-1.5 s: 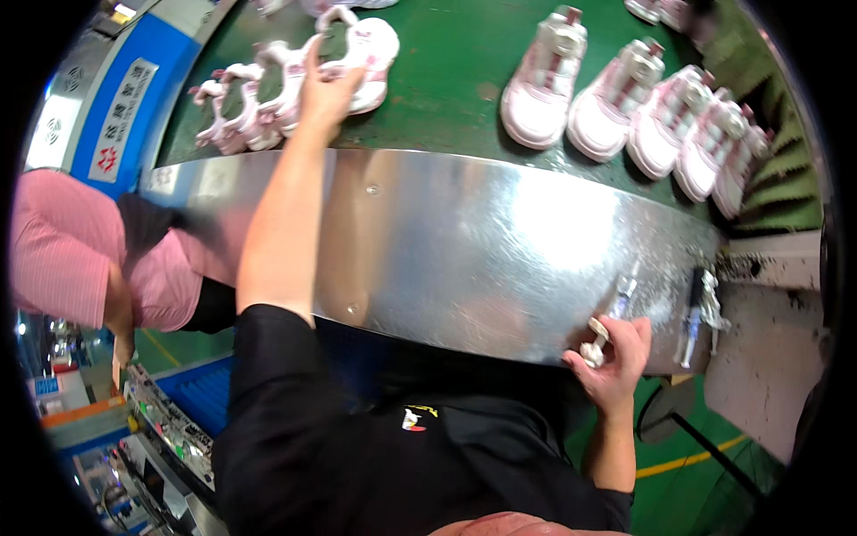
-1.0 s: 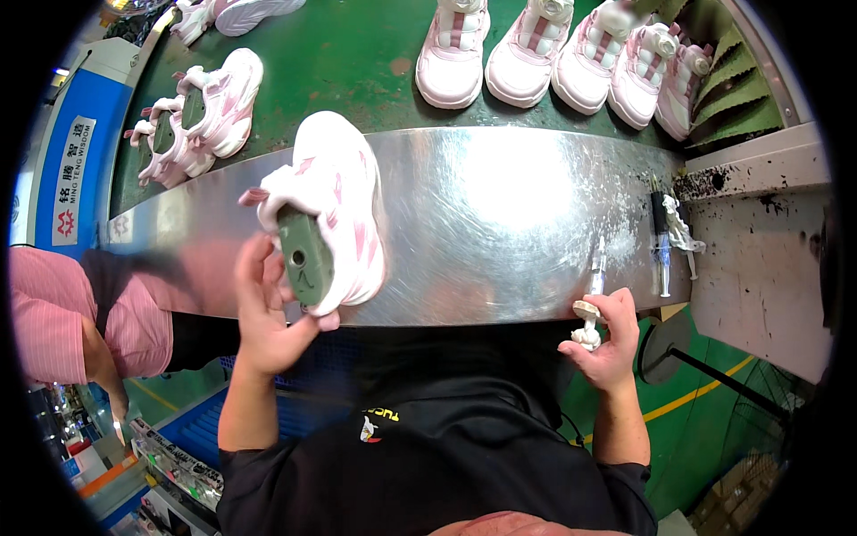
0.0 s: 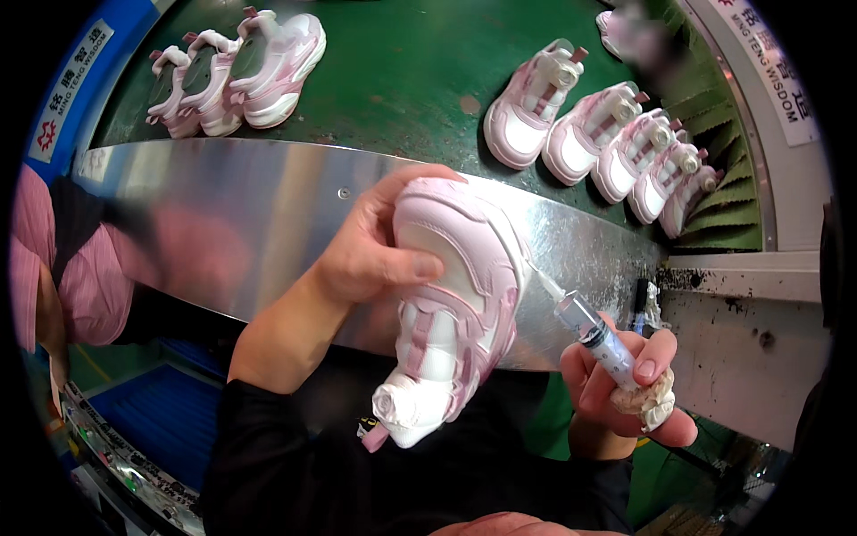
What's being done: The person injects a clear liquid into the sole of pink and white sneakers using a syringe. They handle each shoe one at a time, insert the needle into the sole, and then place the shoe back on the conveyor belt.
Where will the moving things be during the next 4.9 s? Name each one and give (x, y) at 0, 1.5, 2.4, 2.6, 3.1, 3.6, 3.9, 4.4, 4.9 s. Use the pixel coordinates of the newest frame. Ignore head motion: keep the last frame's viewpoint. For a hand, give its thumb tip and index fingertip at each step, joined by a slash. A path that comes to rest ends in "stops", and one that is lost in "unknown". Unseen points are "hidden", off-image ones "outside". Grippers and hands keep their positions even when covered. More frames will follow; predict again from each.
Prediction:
clear syringe with padded plunger: (599, 340) (565, 333) (530, 376) (528, 385) (527, 388) (526, 388) (525, 381) (510, 373) (488, 357)
pink and white sneaker: (453, 301) (441, 286) (425, 284) (420, 283) (417, 284) (415, 284) (413, 285) (376, 295) (322, 309)
left hand: (432, 275)/(456, 175) (415, 245)/(434, 160) (380, 169)/(422, 163) (374, 163)/(413, 160) unknown
right hand: (694, 442)/(639, 375) (641, 431)/(589, 363) (590, 464)/(548, 403) (587, 468)/(547, 411) (596, 459)/(550, 409) (594, 459)/(551, 410) (586, 458)/(547, 406) (541, 458)/(524, 401) (497, 445)/(500, 387)

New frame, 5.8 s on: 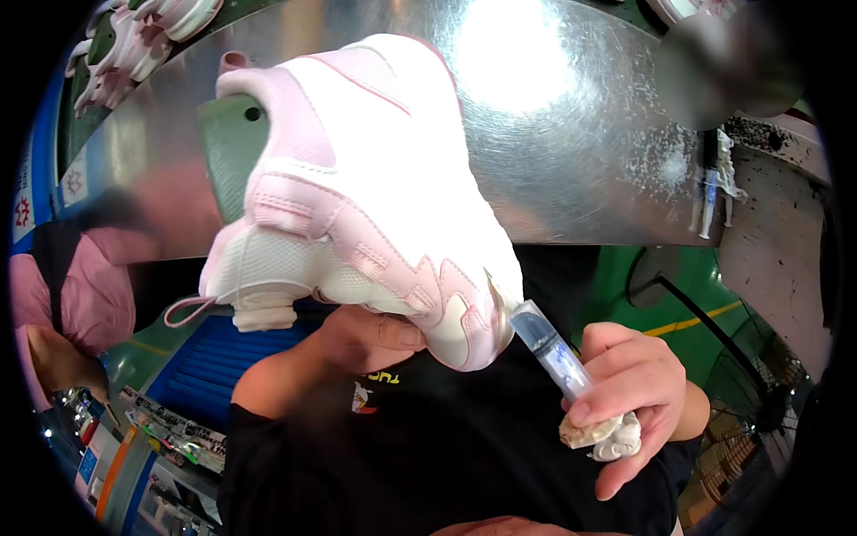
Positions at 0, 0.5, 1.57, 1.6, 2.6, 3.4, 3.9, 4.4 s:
clear syringe with padded plunger: (553, 354) (614, 383) (609, 356) (608, 353) (635, 160) (645, 176) (671, 221) (675, 236)
pink and white sneaker: (368, 208) (416, 202) (466, 138) (466, 136) outside outside stops
pink and white sneaker: (177, 16) (177, 16) (177, 16) (177, 16) (177, 16) outside (296, 77) (360, 78)
left hand: (425, 346)/(455, 281) (493, 318)/(532, 276) (574, 233)/(612, 212) (576, 229)/(613, 209) (291, 49)/(309, 25) outside (304, 201)/(203, 112) outside
right hand: (587, 498)/(568, 414) (603, 523)/(612, 450) (546, 424)/(577, 400) (542, 417)/(575, 396) (578, 225)/(621, 170) (600, 262)/(634, 198) (644, 291)/(663, 228) (663, 361)/(671, 250)

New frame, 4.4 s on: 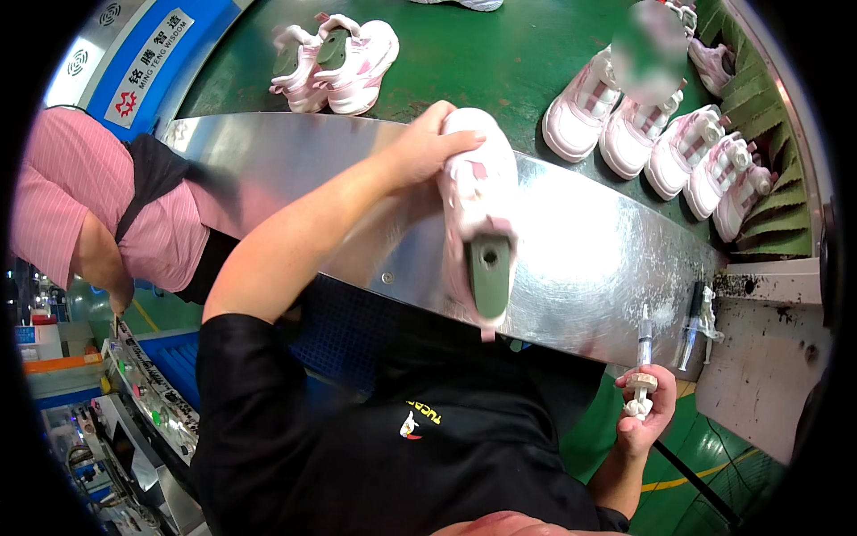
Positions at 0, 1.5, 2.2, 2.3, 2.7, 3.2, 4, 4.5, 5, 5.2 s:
clear syringe with padded plunger: (644, 351) (612, 284) (604, 314) (600, 317) (585, 353) (575, 372) (577, 380) (572, 383) (567, 380) (563, 375)
pink and white sneaker: (478, 214) (503, 260) (497, 251) (497, 251) (494, 255) (489, 263) (478, 268) (475, 268) (471, 268) (462, 271)
left hand: (480, 134)/(472, 129) (491, 248)/(518, 165) (476, 201)/(494, 140) (471, 195)/(492, 144) (457, 169)/(490, 150) (456, 157)/(494, 153) (451, 146)/(478, 149) unknown
right hand: (626, 434)/(643, 365) (699, 420)/(640, 312) (659, 429)/(619, 339) (654, 429)/(614, 343) (632, 455)/(599, 378) (608, 472)/(590, 399) (607, 470)/(592, 405) (600, 473)/(586, 408) (586, 471)/(576, 406) (578, 464)/(570, 403)

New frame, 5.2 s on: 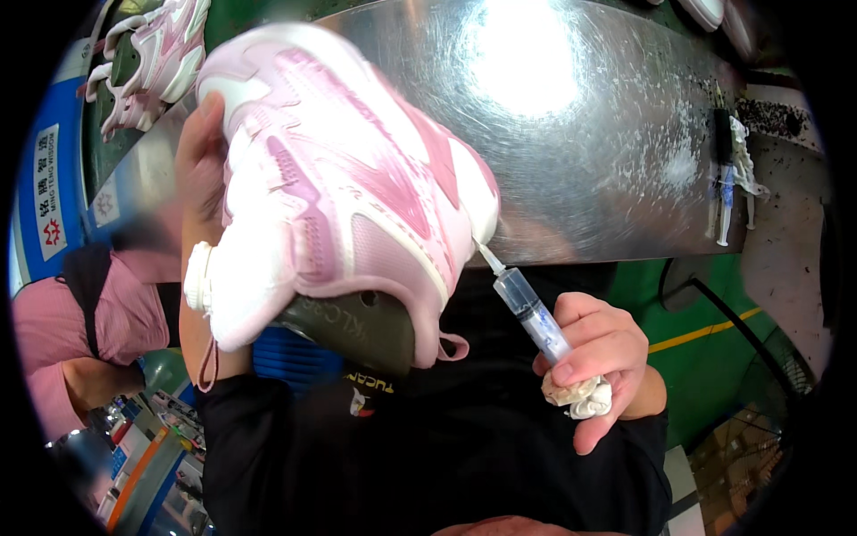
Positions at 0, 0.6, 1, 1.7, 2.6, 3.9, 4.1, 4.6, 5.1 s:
clear syringe with padded plunger: (537, 320) (482, 271) (475, 283) (548, 418) (617, 423) (647, 242) (629, 172) (623, 167) (653, 182)
pink and white sneaker: (345, 201) (326, 231) (333, 242) (376, 231) (416, 216) (316, 214) (285, 130) outside outside
pink and white sneaker: (169, 48) (169, 48) (169, 48) (169, 48) (169, 48) (169, 48) (169, 48) (169, 48) (187, 23)
left hand: (207, 98)/(273, 83) (299, 297)/(265, 222) (315, 367)/(348, 276) (434, 363)/(468, 315) (525, 315)/(566, 276) (300, 351)/(351, 265) (251, 267)/(282, 194) outside (194, 24)/(161, 20)
right hand: (574, 456)/(549, 375) (503, 407)/(494, 332) (486, 425)/(482, 344) outside/(539, 482) (547, 516)/(576, 478) (584, 328)/(633, 260) (569, 252)/(606, 191) (564, 242)/(602, 186) (594, 281)/(634, 207)

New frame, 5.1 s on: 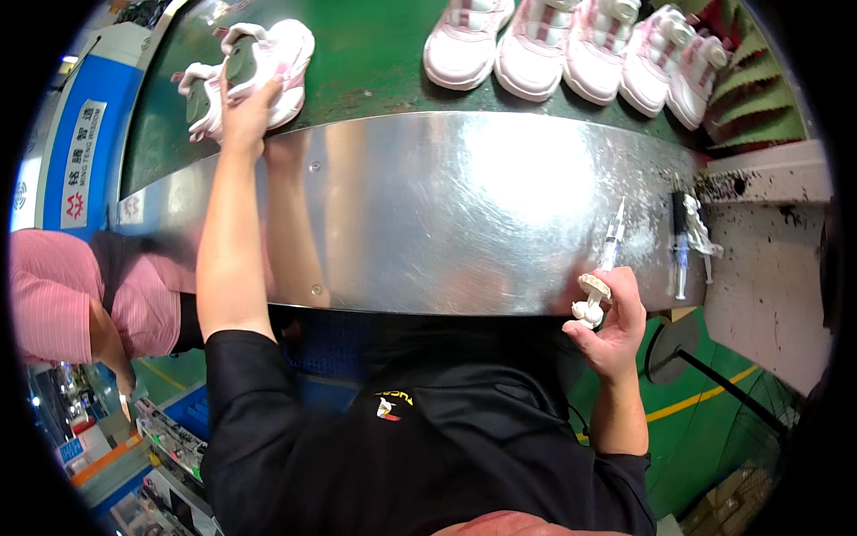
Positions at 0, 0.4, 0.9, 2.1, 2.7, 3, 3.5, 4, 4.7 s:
clear syringe with padded plunger: (608, 255) (627, 289) (634, 308) (493, 271) (514, 269) (527, 278) (515, 278) (516, 315) (515, 337)
pink and white sneaker: (270, 74) (322, 181) (384, 189) (363, 256) (362, 249) (362, 237) (370, 229) (374, 226) (386, 237)
left hand: (280, 79)/(250, 60) (317, 247)/(258, 189) (347, 112)/(345, 111) (351, 266)/(363, 134) (346, 234)/(353, 118) (341, 216)/(344, 110) (329, 187)/(347, 111) (310, 163)/(342, 120) (313, 138)/(350, 123)
right hand: (563, 327)/(595, 274) (590, 351)/(620, 301) (620, 382)/(638, 316) (653, 482)/(510, 330) (635, 473)/(533, 328) (626, 453)/(550, 329) (597, 445)/(529, 327) (576, 449)/(526, 357) (563, 459)/(526, 377)

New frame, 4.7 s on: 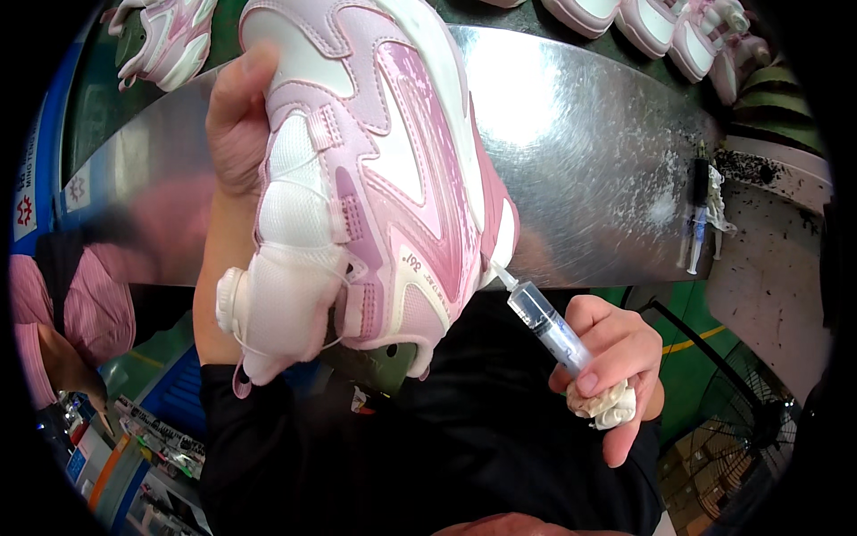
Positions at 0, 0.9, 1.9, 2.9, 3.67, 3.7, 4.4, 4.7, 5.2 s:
clear syringe with padded plunger: (553, 331) (557, 333) (541, 331) (482, 284) (492, 371) (497, 377) (599, 422) (600, 416) (595, 413)
pink and white sneaker: (368, 194) (366, 193) (361, 195) (315, 264) (342, 257) (343, 255) (413, 251) (425, 251) (437, 236)
left hand: (253, 57)/(311, 32) (249, 48)/(309, 27) (260, 40)/(342, 27) (295, 356)/(282, 297) (372, 388)/(414, 339) (377, 384)/(420, 339) (489, 352)/(524, 322) (509, 330)/(547, 301) (530, 321)/(566, 295)
right hand: (608, 471)/(576, 389) (616, 462)/(579, 386) (586, 453)/(558, 379) (498, 414)/(492, 344) (522, 496)/(503, 427) (530, 502)/(508, 434) (570, 535)/(585, 478) (554, 518)/(576, 470) (536, 485)/(560, 459)

